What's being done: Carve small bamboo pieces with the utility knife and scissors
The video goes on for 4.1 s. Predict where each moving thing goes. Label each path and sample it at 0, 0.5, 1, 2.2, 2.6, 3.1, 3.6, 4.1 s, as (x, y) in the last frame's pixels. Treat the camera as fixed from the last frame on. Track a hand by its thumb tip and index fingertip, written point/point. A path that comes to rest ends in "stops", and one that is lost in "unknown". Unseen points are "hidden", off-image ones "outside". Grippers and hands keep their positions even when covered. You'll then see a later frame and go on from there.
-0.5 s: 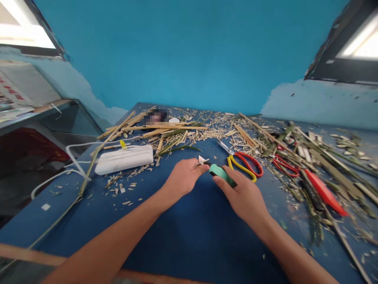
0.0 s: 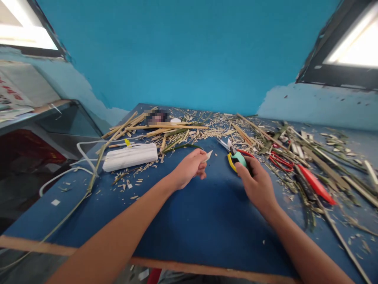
green utility knife: (239, 159) (230, 174) (229, 179) (226, 181) (226, 177) (225, 176) (226, 179) (226, 179)
small bamboo piece: (208, 156) (216, 160) (215, 167) (209, 169) (206, 167) (205, 167) (206, 169) (209, 169)
left hand: (210, 154)/(207, 159) (215, 167)/(217, 165) (218, 183)/(216, 180) (220, 183)/(207, 181) (218, 174)/(205, 177) (217, 171)/(202, 177) (218, 179)/(209, 178) (216, 180)/(211, 179)
right hand: (236, 164)/(237, 160) (227, 177)/(224, 173) (226, 183)/(221, 180) (221, 185)/(219, 179) (220, 179)/(221, 172) (219, 176)/(221, 171) (220, 182)/(219, 176) (221, 182)/(218, 177)

